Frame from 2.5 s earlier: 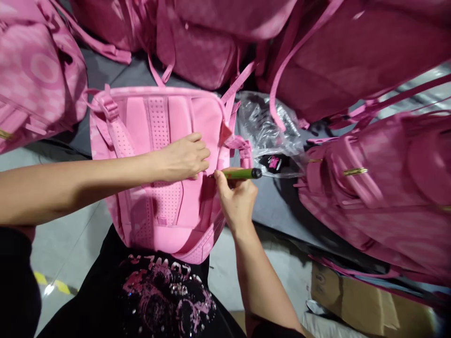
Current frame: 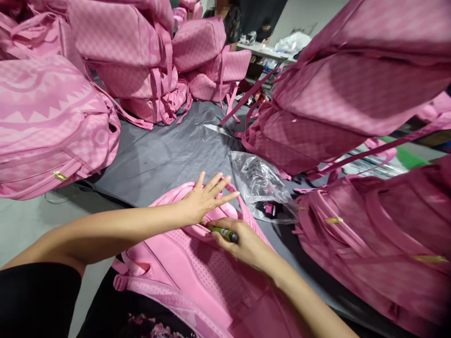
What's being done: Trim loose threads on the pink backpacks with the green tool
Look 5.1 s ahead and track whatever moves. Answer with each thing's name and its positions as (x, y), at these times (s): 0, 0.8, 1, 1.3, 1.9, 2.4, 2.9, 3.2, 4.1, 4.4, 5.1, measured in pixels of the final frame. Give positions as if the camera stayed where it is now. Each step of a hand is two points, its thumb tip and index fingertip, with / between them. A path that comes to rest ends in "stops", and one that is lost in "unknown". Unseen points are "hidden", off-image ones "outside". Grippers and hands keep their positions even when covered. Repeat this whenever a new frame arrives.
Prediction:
pink shark-print backpack: (208, 268) (207, 251) (205, 250) (208, 249) (210, 250) (212, 248) (213, 251) (211, 252) (218, 261) stops
green pen-shaped trimming tool: (223, 232) (229, 241) (233, 240) (236, 241) (232, 236) (230, 236) (223, 232) (218, 230) (212, 242) (212, 237) (208, 231)
left hand: (208, 219)/(237, 192) (212, 209)/(240, 194) (220, 213)/(247, 198) (219, 213)/(241, 192) (224, 220)/(235, 187) (218, 217)/(232, 187) (214, 214)/(232, 187) (211, 211)/(232, 188) (187, 206)/(211, 182) (190, 214)/(214, 178) (192, 211)/(215, 180)
right hand: (215, 231)/(207, 230) (220, 236)/(213, 227) (224, 235)/(217, 226) (227, 236)/(219, 226) (222, 231)/(215, 225) (219, 230)/(214, 223) (211, 225)/(208, 219) (209, 225)/(206, 218) (204, 235)/(197, 230) (204, 232)/(199, 225) (201, 225)/(199, 214)

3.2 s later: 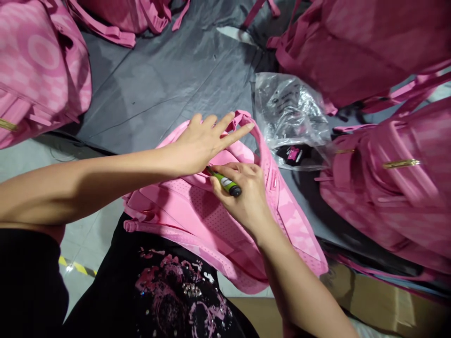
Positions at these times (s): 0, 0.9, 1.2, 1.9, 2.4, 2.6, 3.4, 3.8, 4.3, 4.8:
pink shark-print backpack: (215, 205) (224, 213) (229, 212) (225, 210) (226, 202) (226, 200) (222, 200) (224, 197) (227, 199) (229, 202)
green pen-shaped trimming tool: (225, 182) (217, 197) (217, 191) (213, 184) (215, 180) (215, 179) (215, 179) (221, 182) (200, 171) (195, 169)
left hand: (217, 160)/(250, 125) (186, 156)/(218, 120) (190, 166)/(224, 112) (193, 162)/(226, 117) (195, 159)/(223, 121) (195, 161)/(225, 120) (192, 158)/(226, 122) (186, 149)/(224, 123) stops
right hand: (214, 177)/(210, 169) (207, 191)/(197, 184) (207, 186)/(200, 178) (203, 178)/(201, 166) (203, 178)/(200, 170) (202, 176)/(202, 165) (203, 176)/(202, 165) (211, 176)/(209, 166) (195, 168)/(192, 159) (189, 165)/(186, 156)

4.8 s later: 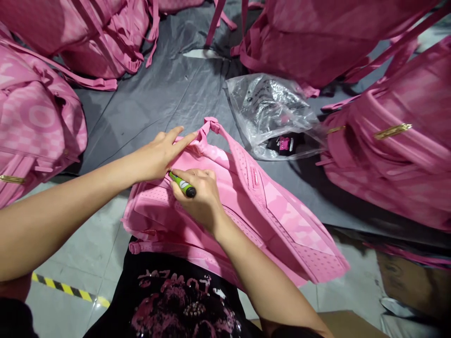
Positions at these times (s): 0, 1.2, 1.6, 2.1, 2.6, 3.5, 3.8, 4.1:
pink shark-print backpack: (222, 208) (215, 221) (205, 265) (202, 255) (199, 236) (169, 244) (161, 244) (158, 245)
green pen-shaped trimming tool: (181, 183) (299, 140) (247, 227) (235, 175) (188, 180) (164, 160) (176, 164) (168, 172)
black and pink tag: hidden (280, 140) (211, 172) (201, 168) hidden hidden hidden hidden
left hand: (171, 164)/(196, 134) (166, 165)/(193, 134) (209, 172)/(211, 166) (167, 188)/(158, 158) (165, 189)/(145, 159) stops
right hand: (174, 181)/(170, 173) (303, 145)/(295, 146) (243, 197)/(226, 186) (228, 174)/(208, 172) (192, 180)/(190, 183) (158, 169)/(163, 175) (166, 171)/(170, 172) (170, 174)/(164, 175)

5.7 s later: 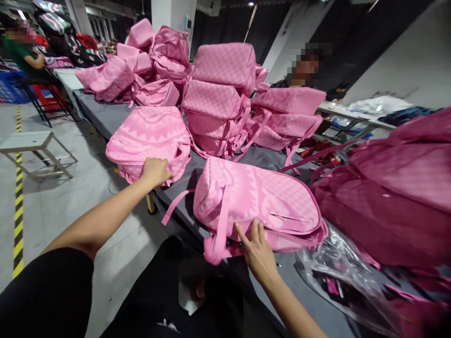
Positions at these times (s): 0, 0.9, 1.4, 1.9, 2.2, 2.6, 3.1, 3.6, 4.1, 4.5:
pink shark-print backpack: (257, 207) (254, 175) stops
pink shark-print backpack: (149, 139) (219, 237) (242, 256) (242, 264) (271, 281) (272, 291) (276, 290) (290, 283) (282, 270) (280, 268)
green pen-shaped trimming tool: hidden (318, 290) outside (293, 327) outside (344, 306) (338, 306) outside outside outside
right hand: (249, 242)/(237, 222) (302, 268)/(289, 250) outside (282, 320)/(292, 327) (350, 317)/(356, 316) (317, 295)/(325, 298) (318, 295)/(326, 297) outside (350, 335)/outside (331, 321)/(332, 324)

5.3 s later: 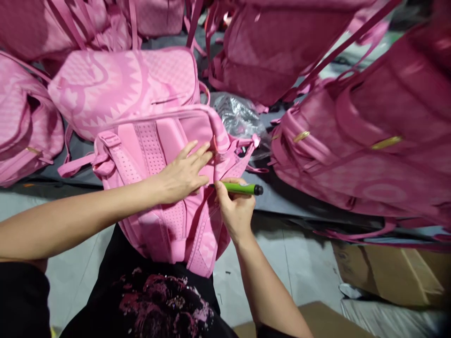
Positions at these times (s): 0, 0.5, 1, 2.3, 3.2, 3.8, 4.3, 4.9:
pink shark-print backpack: (166, 186) (168, 199) (173, 250) (179, 218) (178, 212) (176, 212) (176, 211) (177, 221)
green pen-shaped trimming tool: (238, 188) (247, 200) (221, 242) (190, 199) (195, 192) (186, 190) (190, 191) (187, 194)
left hand: (203, 182)/(201, 179) (196, 181)/(192, 169) (178, 207)/(172, 202) (168, 174)/(189, 143) (175, 174)/(191, 138) (174, 174)/(191, 138) (175, 172)/(190, 138) (164, 179)/(182, 137)
right hand: (216, 182)/(220, 183) (221, 191)/(223, 183) (187, 222)/(172, 217) (174, 199)/(175, 192) (184, 193)/(177, 190) (179, 192)/(175, 190) (180, 192)/(177, 193) (182, 194)/(179, 195)

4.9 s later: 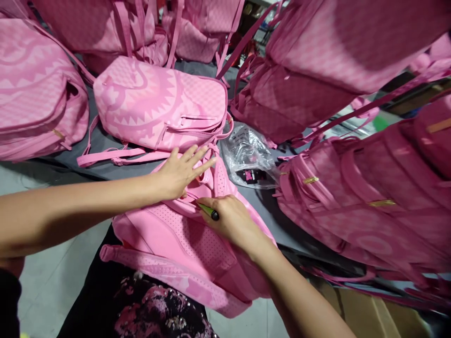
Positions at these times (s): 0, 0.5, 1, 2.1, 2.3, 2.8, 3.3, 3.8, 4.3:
pink shark-print backpack: (194, 235) (204, 230) (212, 230) (212, 228) (212, 228) (212, 228) (200, 222) (199, 225) (202, 232)
green pen-shaped trimming tool: (208, 210) (193, 207) (192, 207) (187, 198) (186, 198) (185, 197) (181, 194) (276, 202) (268, 173)
left hand: (185, 190)/(213, 155) (170, 187)/(197, 149) (171, 190)/(198, 149) (170, 175)/(195, 153) stops
right hand: (203, 209)/(199, 210) (184, 208)/(178, 200) (184, 203)/(181, 194) (180, 199)/(174, 190) (179, 197)/(173, 189) (178, 197)/(173, 189) (174, 195)/(170, 186) (256, 184)/(248, 173) (252, 177)/(262, 172)

